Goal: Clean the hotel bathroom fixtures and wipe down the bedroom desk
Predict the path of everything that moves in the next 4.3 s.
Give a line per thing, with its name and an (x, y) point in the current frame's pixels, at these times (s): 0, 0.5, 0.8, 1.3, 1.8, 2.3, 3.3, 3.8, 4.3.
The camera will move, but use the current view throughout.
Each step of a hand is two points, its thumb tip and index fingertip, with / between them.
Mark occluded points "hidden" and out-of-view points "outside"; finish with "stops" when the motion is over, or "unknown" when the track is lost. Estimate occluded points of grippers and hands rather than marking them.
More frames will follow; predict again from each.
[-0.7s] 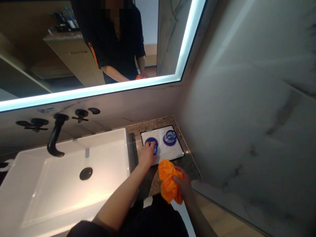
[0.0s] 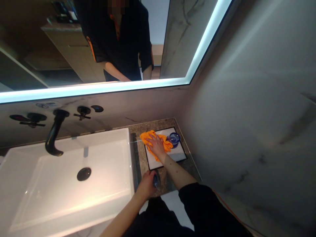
orange cleaning cloth: (156, 143) (161, 164) (155, 149) (158, 141) (163, 162) (186, 161) (188, 165) (171, 133) hidden
blue drinking glass: (156, 180) (157, 183) (156, 182) (155, 179) (155, 181) (154, 168) (156, 140) stops
blue drinking glass: (174, 138) (174, 138) (174, 138) (174, 138) (174, 138) (174, 138) (177, 139) (174, 173) (173, 173)
left hand: (154, 189)/(157, 175) (154, 188)/(157, 175) (151, 187)/(156, 173) (151, 187)/(155, 172) (153, 184)/(155, 171) (153, 173)/(154, 156) (174, 145)/(176, 135) (172, 181)/(173, 168) (172, 180)/(174, 167)
right hand: (148, 143)/(146, 140) (154, 155)/(150, 150) (147, 150)/(142, 143) (154, 140)/(153, 132) (159, 164)/(155, 156) (181, 161)/(176, 157) (190, 166)/(182, 158) (167, 137)/(160, 131) unknown

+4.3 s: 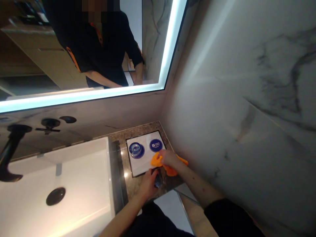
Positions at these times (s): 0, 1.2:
blue drinking glass: (157, 180) (160, 143)
left hand: (157, 187)/(159, 173) (158, 148)/(159, 137)

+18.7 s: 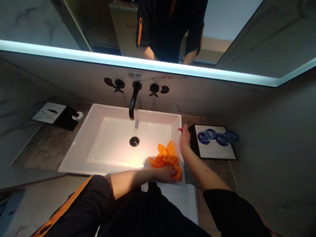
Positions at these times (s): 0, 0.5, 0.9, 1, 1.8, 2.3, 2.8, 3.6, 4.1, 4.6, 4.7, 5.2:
orange cleaning cloth: (167, 159) (135, 157) (107, 155) (103, 154) (102, 123) (83, 164) (104, 145) (112, 159) (129, 128) (139, 156) (136, 147) (157, 154)
right hand: (187, 124)/(179, 130) (179, 124)/(178, 131) (178, 124)/(179, 132) (177, 126)/(178, 132) (94, 124)/(96, 119) (72, 170)/(69, 168) (94, 136)/(96, 135) (103, 163)/(98, 158) (125, 134)/(120, 130) (137, 155)/(135, 150) (131, 148)/(130, 143) (153, 159)/(147, 156)

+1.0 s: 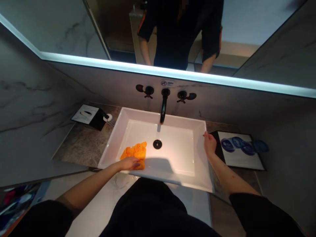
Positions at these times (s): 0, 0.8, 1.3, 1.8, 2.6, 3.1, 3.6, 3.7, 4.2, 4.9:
orange cleaning cloth: (135, 155) (128, 125) (117, 163) (132, 146) (140, 160) (152, 131) (164, 159) (160, 150) (181, 158) (179, 137)
left hand: (141, 161)/(136, 161) (100, 153)/(102, 151) (87, 155)/(96, 151) unknown
right hand: (206, 132)/(204, 138) (122, 126)/(123, 121) (109, 167)/(105, 165) (125, 137)/(125, 136) (133, 163)/(128, 158) (148, 136)/(143, 132) (162, 157)/(159, 153) (156, 150)/(154, 145) (177, 162)/(169, 159) (170, 140)/(167, 135)

